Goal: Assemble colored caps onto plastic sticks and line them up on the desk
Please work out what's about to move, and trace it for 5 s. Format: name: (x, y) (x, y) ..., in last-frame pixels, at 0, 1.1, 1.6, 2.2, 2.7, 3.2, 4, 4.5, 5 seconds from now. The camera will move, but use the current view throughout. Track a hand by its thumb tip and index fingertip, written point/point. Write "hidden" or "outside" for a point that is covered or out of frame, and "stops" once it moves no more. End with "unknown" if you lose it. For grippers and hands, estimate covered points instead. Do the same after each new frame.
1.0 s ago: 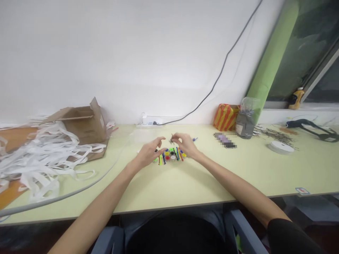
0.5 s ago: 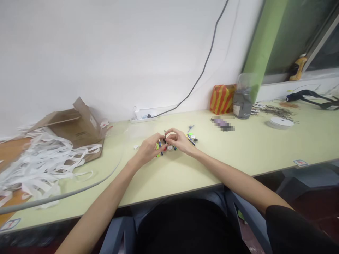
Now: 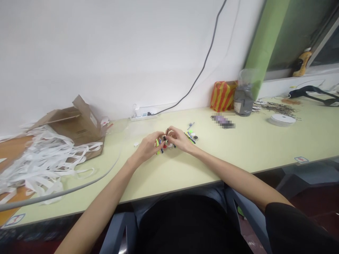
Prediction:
black plastic stick: (166, 137) (168, 148) (169, 137) (168, 139) (168, 140) (169, 139) (168, 140) (167, 140) (168, 138)
black round cap: (165, 138) (161, 145) (153, 136) (147, 130) (143, 137) (132, 143) (132, 148) stops
left hand: (164, 142)/(166, 137) (168, 148)/(165, 148) (158, 140)/(158, 138) (150, 133)/(150, 131) (147, 139)/(146, 138) (134, 146)/(135, 144) (135, 152)/(133, 145) (137, 143)/(134, 138) (165, 143)/(165, 145)
right hand: (165, 138)/(167, 136) (163, 145)/(166, 142) (166, 137)/(169, 137) (164, 139)/(168, 138) (165, 140)/(167, 139) (165, 139)/(168, 140) (165, 140)/(167, 140) (164, 138)/(168, 138) (165, 137)/(168, 138)

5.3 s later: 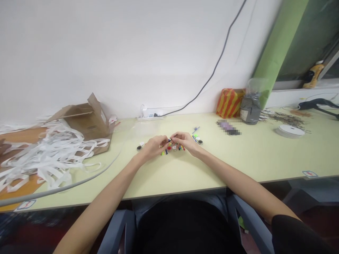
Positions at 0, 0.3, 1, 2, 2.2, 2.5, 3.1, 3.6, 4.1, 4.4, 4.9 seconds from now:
black plastic stick: (169, 141) (167, 142) (169, 142) (147, 146) (145, 148) (144, 149) (144, 149) (144, 150) (143, 152) (140, 154) (140, 154)
left hand: (168, 144)/(167, 146) (169, 145)/(168, 147) (171, 148)/(168, 149) (147, 145)/(142, 148) (146, 148)/(141, 150) (146, 147)/(139, 151) (146, 149)/(140, 152) (148, 149)/(140, 152) (147, 144)/(141, 150) (150, 137)/(148, 143) (153, 137)/(150, 143)
right hand: (172, 139)/(171, 140) (172, 138)/(171, 141) (171, 139)/(173, 144) (173, 135)/(173, 141) (173, 135)/(173, 142) (173, 136)/(174, 143) (172, 137)/(174, 144) (172, 137)/(174, 144) (191, 121)/(189, 126) (203, 125)/(199, 123) (202, 130)/(196, 130)

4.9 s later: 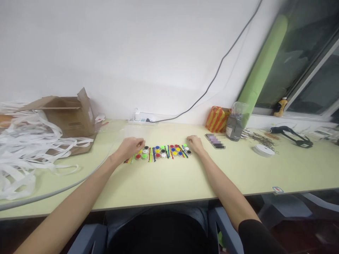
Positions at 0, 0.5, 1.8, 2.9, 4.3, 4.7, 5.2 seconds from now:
blue plastic stick: (191, 139) (195, 139) (158, 144) (162, 145) (162, 147) (168, 153) (177, 158)
blue round cap: (191, 139) (195, 139) (159, 147) (161, 148) (161, 151) (158, 147) (149, 139)
left hand: (144, 142)/(139, 148) (145, 144)/(140, 149) (159, 151)/(163, 143) (160, 151)/(161, 146) (162, 154)/(160, 153) (159, 150)/(159, 150) (149, 141)/(150, 139)
right hand: (192, 141)/(186, 140) (195, 140)/(193, 137) (162, 148)/(163, 147) (161, 149)/(162, 148) (162, 151)/(164, 151) (163, 148)/(164, 151) (168, 141)/(168, 144)

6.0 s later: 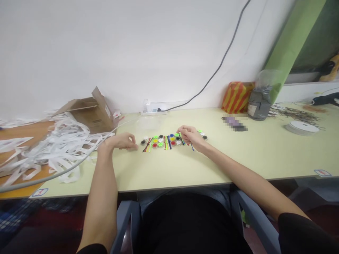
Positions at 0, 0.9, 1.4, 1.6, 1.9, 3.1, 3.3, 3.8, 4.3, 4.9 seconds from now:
blue plastic stick: (192, 146) (191, 146) (192, 146) (192, 146) (192, 146) (188, 145) (188, 145) (184, 146) (156, 136) (148, 147)
blue round cap: (135, 146) (140, 146) stops
left hand: (139, 149)/(133, 146) (141, 149)/(141, 140) (140, 152)/(141, 141) (143, 152)/(142, 141) (144, 151)/(141, 141) (146, 133)/(145, 138) (146, 133)/(145, 137) (144, 131)/(144, 133) (144, 132)/(145, 133) (145, 134)/(146, 135)
right hand: (179, 130)/(179, 134) (179, 131)/(179, 133) (179, 130)/(179, 133) (179, 130)/(179, 133) (179, 130)/(179, 134) (177, 131)/(175, 129) (179, 134)/(176, 130) (174, 134)/(176, 135) (150, 128)/(152, 132) (149, 138)/(148, 135)

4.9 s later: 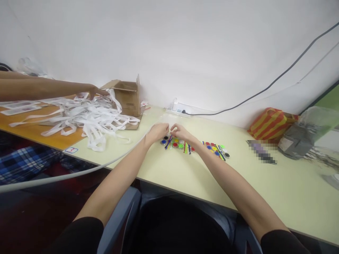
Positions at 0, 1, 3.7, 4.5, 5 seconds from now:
green round cap: (224, 150) (224, 150) (225, 145) (216, 133) (207, 130)
left hand: (168, 129)/(168, 131) (162, 127)/(160, 131) (166, 110)/(170, 108) (203, 132)/(207, 125) (201, 133)/(201, 131)
right hand: (171, 135)/(172, 131) (238, 145)/(235, 142) (222, 141)/(221, 141) (213, 133)/(212, 135) (212, 132)/(209, 131)

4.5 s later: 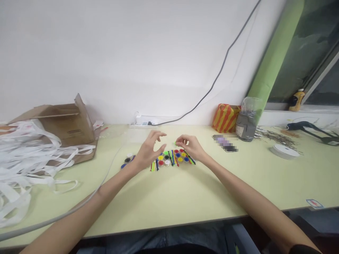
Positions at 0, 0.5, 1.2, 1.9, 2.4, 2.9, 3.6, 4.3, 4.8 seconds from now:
green round cap: (175, 143) (164, 144) (151, 143) (152, 143) (153, 144) (153, 145) (163, 150) (169, 154) (169, 152)
green plastic stick: (190, 158) (190, 158) (190, 158) (190, 158) (190, 158) (188, 153) (173, 148) (166, 151) (170, 153)
left hand: (165, 145)/(166, 136) (164, 147)/(164, 144) (151, 146)/(151, 144) (152, 146)/(152, 145) (153, 147)/(153, 145) (153, 148)/(154, 145) (162, 154)/(164, 151) (168, 158)/(167, 158) (169, 156)/(169, 156)
right hand: (176, 143)/(177, 145) (173, 142)/(171, 142) (189, 155)/(189, 156) (189, 154)/(189, 155) (189, 154)/(188, 156) (189, 149)/(187, 151) (173, 142)/(175, 145) (170, 150)/(171, 153) (172, 148)/(173, 158)

